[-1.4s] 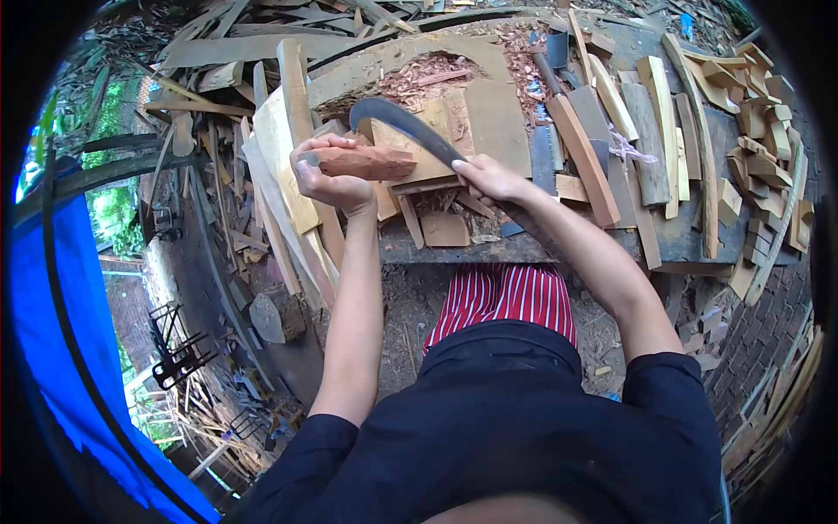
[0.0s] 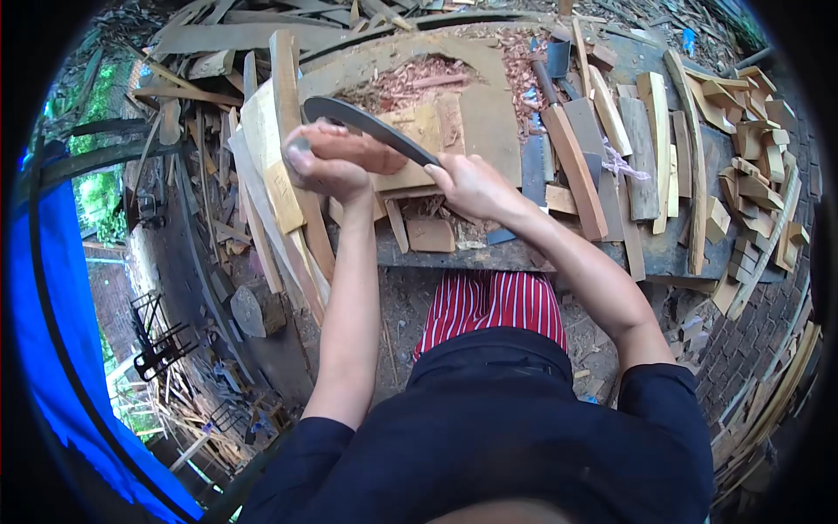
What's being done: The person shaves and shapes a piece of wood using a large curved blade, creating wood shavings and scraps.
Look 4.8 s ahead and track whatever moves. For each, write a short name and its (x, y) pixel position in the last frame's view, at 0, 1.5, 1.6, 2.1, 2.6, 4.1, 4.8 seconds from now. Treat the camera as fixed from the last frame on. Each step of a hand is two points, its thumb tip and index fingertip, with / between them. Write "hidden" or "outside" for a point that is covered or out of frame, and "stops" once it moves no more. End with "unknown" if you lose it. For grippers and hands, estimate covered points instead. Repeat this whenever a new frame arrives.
large curved blade: (397, 139) (402, 128) (368, 101) (418, 139) (379, 105) (411, 140) (402, 127)
left hand: (286, 150)/(312, 131) (289, 154)/(318, 138) (287, 157)/(316, 140) (278, 169)/(303, 142) (283, 163)/(317, 135) stops
right hand: (430, 166)/(437, 164) (429, 154)/(443, 167) (412, 141)/(421, 149) (452, 163)/(465, 175) (429, 148)/(440, 150) (443, 165)/(455, 185) (430, 159)/(443, 166)

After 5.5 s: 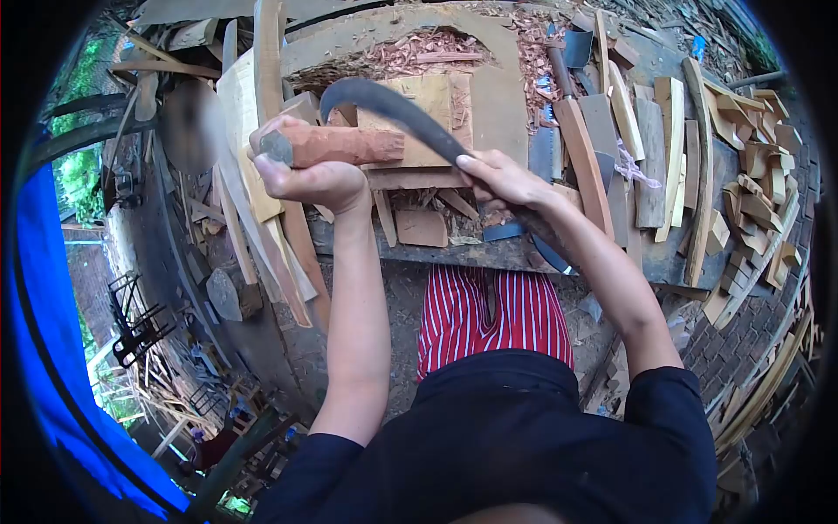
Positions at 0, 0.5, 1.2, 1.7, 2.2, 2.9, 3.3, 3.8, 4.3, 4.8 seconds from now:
reddish wood piece: (335, 144) (333, 146) (335, 143) (343, 145) (342, 128) (334, 132) (334, 133) (326, 134) (323, 135) (331, 129)
large curved blade: (429, 130) (404, 141) (403, 100) (433, 133) (394, 113) (371, 114) (347, 53) (327, 57) (334, 69) (395, 124)
left hand: (247, 167)/(288, 131) (244, 174)/(292, 134) (244, 168)/(298, 147) (229, 148)/(288, 113) (266, 117)/(295, 106) (252, 126)/(288, 117) (252, 131)/(272, 120) (257, 130)/(271, 122) (257, 128)/(272, 122) (269, 122)/(273, 115)
right hand: (461, 160)/(471, 174) (447, 175)/(459, 172) (450, 158)/(461, 161) (462, 170)/(472, 186) (443, 165)/(451, 151) (429, 163)/(436, 152) (411, 145)/(421, 132) (408, 163)/(420, 139) (412, 160)/(421, 138) (434, 171)/(440, 169)

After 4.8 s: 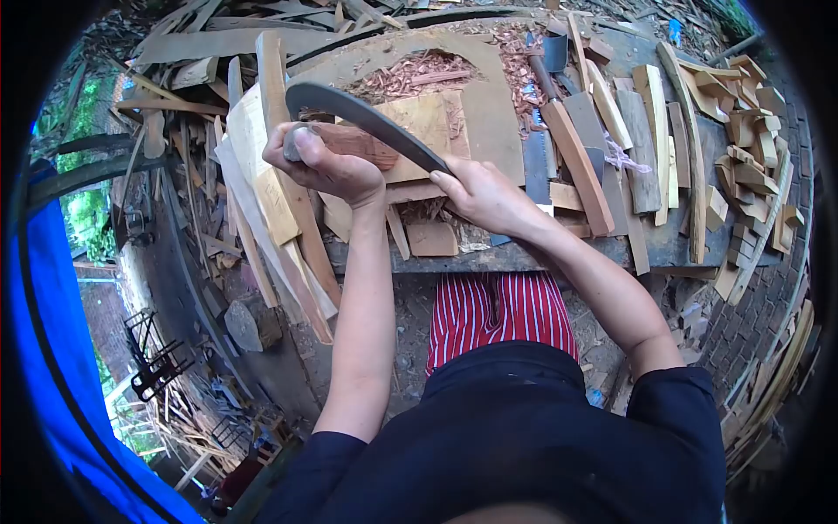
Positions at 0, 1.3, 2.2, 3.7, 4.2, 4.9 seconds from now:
large curved blade: (398, 139) (404, 138) (389, 133) (418, 147) (354, 130) (379, 134)
left hand: (294, 139)/(294, 135) (285, 135)/(286, 131) (270, 133)/(254, 124) (262, 128)/(264, 113) (261, 140)/(258, 136) (261, 130)/(257, 128)
right hand: (437, 176)/(442, 175) (446, 164)/(450, 157) (432, 163)/(434, 152) (451, 178)/(458, 169) (422, 168)/(422, 150) (425, 164)/(429, 152)

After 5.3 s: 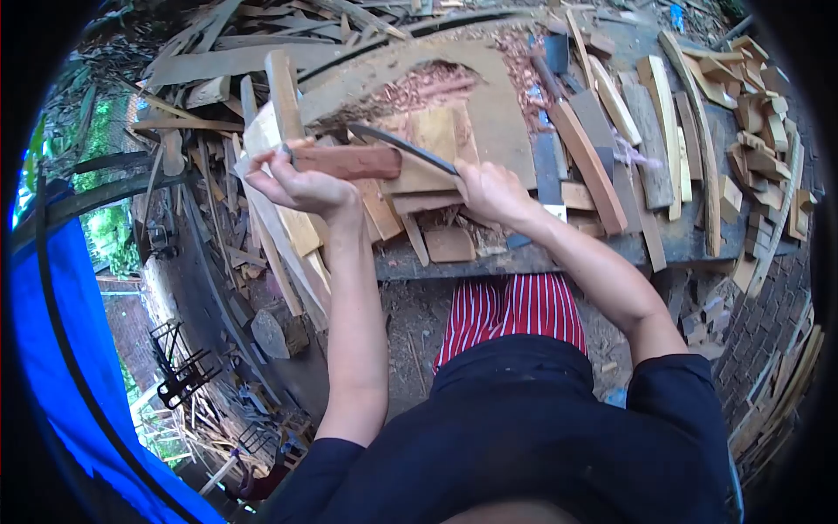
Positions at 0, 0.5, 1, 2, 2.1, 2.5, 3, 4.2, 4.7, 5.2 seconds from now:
reddish wood piece: (343, 162) (339, 163) (348, 162) (375, 169) (379, 169) (371, 172) (376, 166) (368, 164) stops
large curved blade: (423, 155) (419, 155) (440, 150) (433, 160) (419, 157) (412, 162) (384, 161) (403, 140) (404, 136) (407, 127)
left hand: (270, 151)/(265, 150) (271, 154)/(263, 145) (316, 150)/(276, 138) (330, 176)/(323, 159) (333, 174)/(329, 159) (324, 185)/(311, 172) (313, 173)/(308, 162) stops
right hand: (458, 176)/(461, 172) (456, 188)/(465, 184) (472, 183)/(481, 188) (464, 191)/(470, 185) (459, 195)/(466, 188) (455, 202)/(461, 192) (447, 197)/(453, 187) (447, 172)/(448, 167) (452, 172)/(457, 168) (452, 167)/(457, 160)

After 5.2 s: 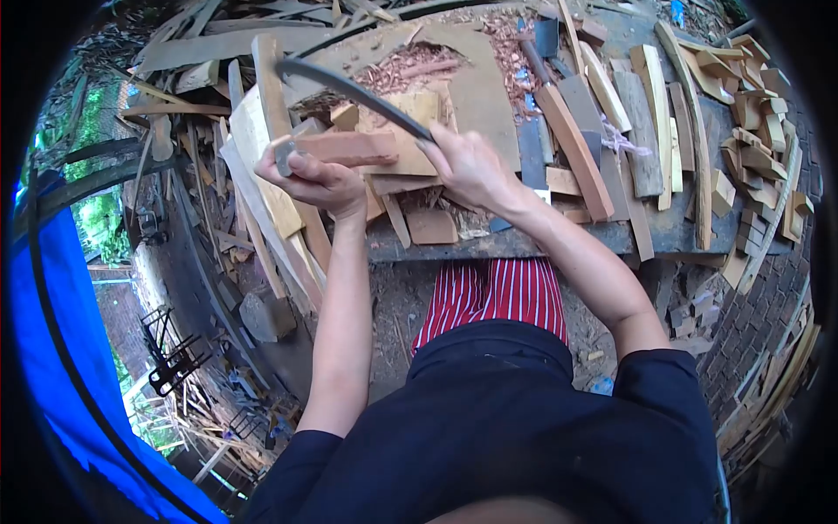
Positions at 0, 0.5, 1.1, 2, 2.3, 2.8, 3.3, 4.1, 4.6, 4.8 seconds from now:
reddish wood piece: (340, 149) (339, 147) (334, 148) (333, 143) (329, 147) (332, 148) (325, 146) (327, 147) (319, 150) (321, 152)
large curved blade: (384, 107) (417, 133) (412, 141) (368, 97) (403, 137) (325, 100) (358, 122) (403, 137) (397, 135) (356, 104)
left hand: (286, 158)/(288, 145) (267, 148)/(285, 129) (259, 152)/(283, 136) (251, 145)/(283, 129) (252, 150)/(281, 135) (261, 158)/(279, 144) (249, 154)/(264, 145) (251, 158)/(265, 146) stops
right hand: (428, 147)/(434, 140) (449, 158)/(457, 160) (448, 169)/(457, 168) (420, 140)/(426, 134) (441, 163)/(450, 161) (391, 147)/(401, 140) (411, 156)/(417, 143) (438, 164)/(444, 158) (430, 154)/(440, 152) (409, 146)/(422, 144)

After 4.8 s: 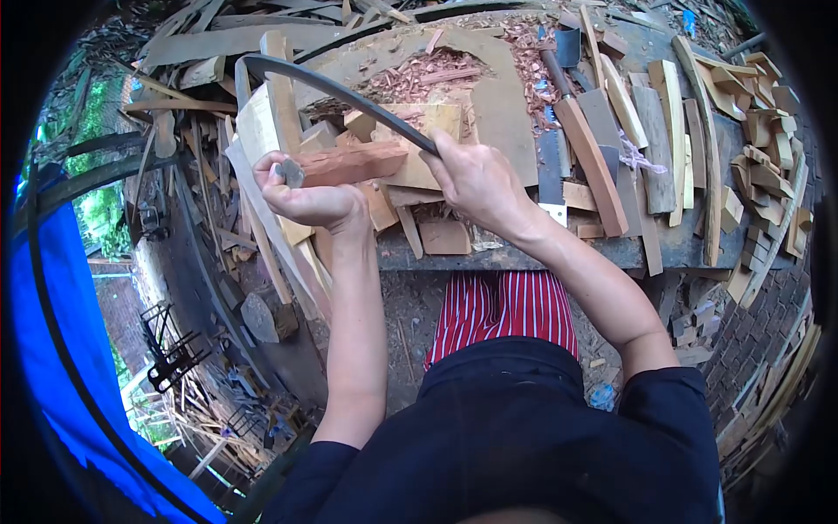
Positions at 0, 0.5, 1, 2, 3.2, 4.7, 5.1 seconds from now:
large curved blade: (380, 113) (422, 130) (405, 152) (429, 157) (400, 143) (333, 154) (267, 133)
left hand: (266, 176)/(280, 163) (258, 169)/(280, 158) (264, 175)/(292, 171) (266, 181)/(291, 171) (262, 197)/(289, 177) (344, 189)/(312, 182) (351, 190)/(318, 176)
right hand: (435, 161)/(447, 159) (459, 173)/(470, 173) (452, 184)/(462, 174) (466, 187)/(476, 183) (451, 189)/(460, 181) (421, 196)/(430, 178) (397, 201)/(409, 175)

